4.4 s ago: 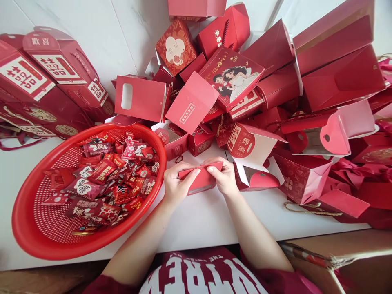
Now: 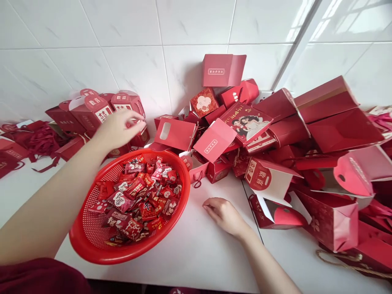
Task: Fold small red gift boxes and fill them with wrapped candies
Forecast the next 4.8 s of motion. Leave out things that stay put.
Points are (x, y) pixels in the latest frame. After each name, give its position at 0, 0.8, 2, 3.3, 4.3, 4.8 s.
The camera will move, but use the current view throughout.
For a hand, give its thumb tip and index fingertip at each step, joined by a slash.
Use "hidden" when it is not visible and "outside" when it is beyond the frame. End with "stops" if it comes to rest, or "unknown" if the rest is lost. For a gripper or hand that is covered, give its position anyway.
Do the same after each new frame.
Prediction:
red gift box with window: (176, 134) (184, 123) (232, 206) (231, 215) (238, 212) (233, 202)
left hand: (142, 125)/(142, 121) (183, 138)/(187, 102) (237, 217)/(228, 186) (222, 213)/(221, 220) (219, 214)/(233, 199) (218, 198)/(226, 186)
right hand: (208, 207)/(205, 211) (210, 204)/(208, 208) (240, 205)/(238, 195) (239, 204)/(233, 207) (251, 211)/(242, 197) (242, 206)/(239, 184)

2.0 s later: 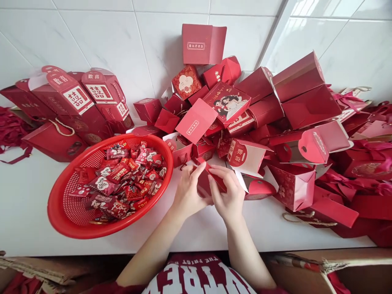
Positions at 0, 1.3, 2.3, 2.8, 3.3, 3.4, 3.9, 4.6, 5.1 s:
left hand: (213, 191)/(203, 163) (196, 187)/(195, 193) (195, 189)/(206, 174) (195, 175)/(201, 164) (200, 186)/(197, 160) (199, 184)/(196, 160) (200, 181)/(193, 158) (201, 180)/(199, 168) (203, 181)/(200, 168)
right hand: (213, 179)/(211, 170) (212, 178)/(207, 182) (223, 184)/(216, 173) (215, 180)/(214, 161) (217, 182)/(214, 160) (218, 182)/(214, 160) (211, 166)/(210, 152) (140, 194)/(137, 195) (129, 203)/(126, 197)

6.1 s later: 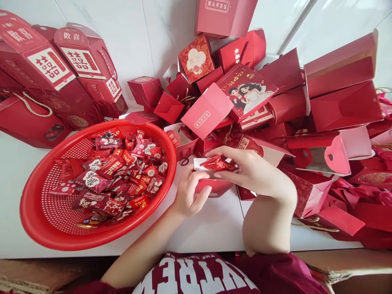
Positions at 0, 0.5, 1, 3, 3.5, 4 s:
red gift box with window: (214, 180) (212, 181) (211, 178) hidden (218, 166) (212, 173)
red and gold candy packet: (70, 168) (70, 168) (70, 168) (70, 168) (74, 162) (243, 126)
left hand: (208, 187)/(209, 178) (208, 189)/(209, 177) (199, 177)/(191, 157) unknown
right hand: (218, 171)/(206, 158) (219, 173)/(210, 171) (218, 169)/(207, 165) (57, 189)/(56, 184) (86, 164)/(77, 156) (250, 138)/(262, 101)

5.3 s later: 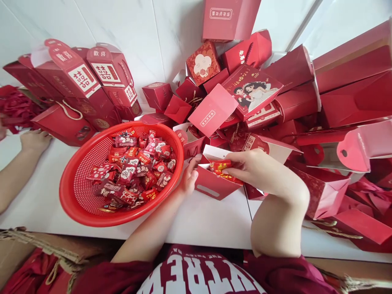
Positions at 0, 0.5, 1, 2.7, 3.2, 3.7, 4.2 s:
red gift box with window: (216, 178) (216, 174) (218, 171) hidden hidden (200, 181) (203, 167)
dark red wrapped candy: hidden hidden hidden hidden hidden (150, 140) (213, 161)
right hand: (227, 167)/(221, 170) (220, 160)/(209, 163) (219, 158)/(212, 160) (158, 168)/(156, 175) (159, 159)/(154, 157) (162, 150)/(157, 152) (220, 143)/(210, 145)

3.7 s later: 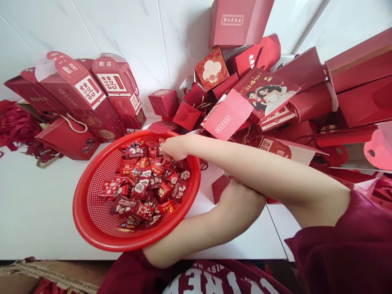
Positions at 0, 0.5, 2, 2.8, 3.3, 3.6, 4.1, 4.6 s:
red gift box with window: (221, 188) (225, 174) (253, 185) (248, 168) (242, 158) (226, 170) (240, 181) (237, 176)
dark red wrapped candy: (164, 149) (256, 171) hidden hidden hidden hidden hidden hidden
left hand: (252, 192)/(255, 193) (242, 185)/(252, 178) (226, 199)/(235, 205) (238, 176)/(234, 148) (248, 174)/(227, 142) (236, 182)/(203, 156) (238, 197)/(220, 176) (235, 193)/(216, 166)
right hand: (177, 158)/(171, 161) (262, 151)/(250, 154) (269, 178)/(265, 180) (254, 154)/(251, 158) (254, 155)/(247, 161) (241, 176)/(241, 183) (272, 171)/(271, 169) (264, 175)/(252, 161)

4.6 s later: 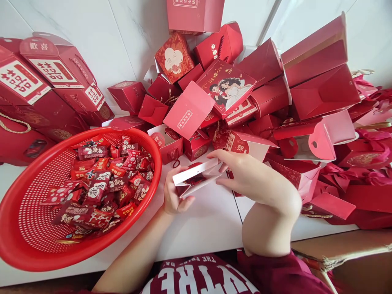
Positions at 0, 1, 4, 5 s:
red gift box with window: (197, 178) (197, 196) (24, 148) (15, 149)
left hand: (195, 195)/(180, 168) (182, 168)/(187, 168) (6, 140)/outside outside
right hand: (222, 175)/(210, 161) (206, 159)/(191, 161) (196, 164)/(195, 166) (195, 164)/(195, 166)

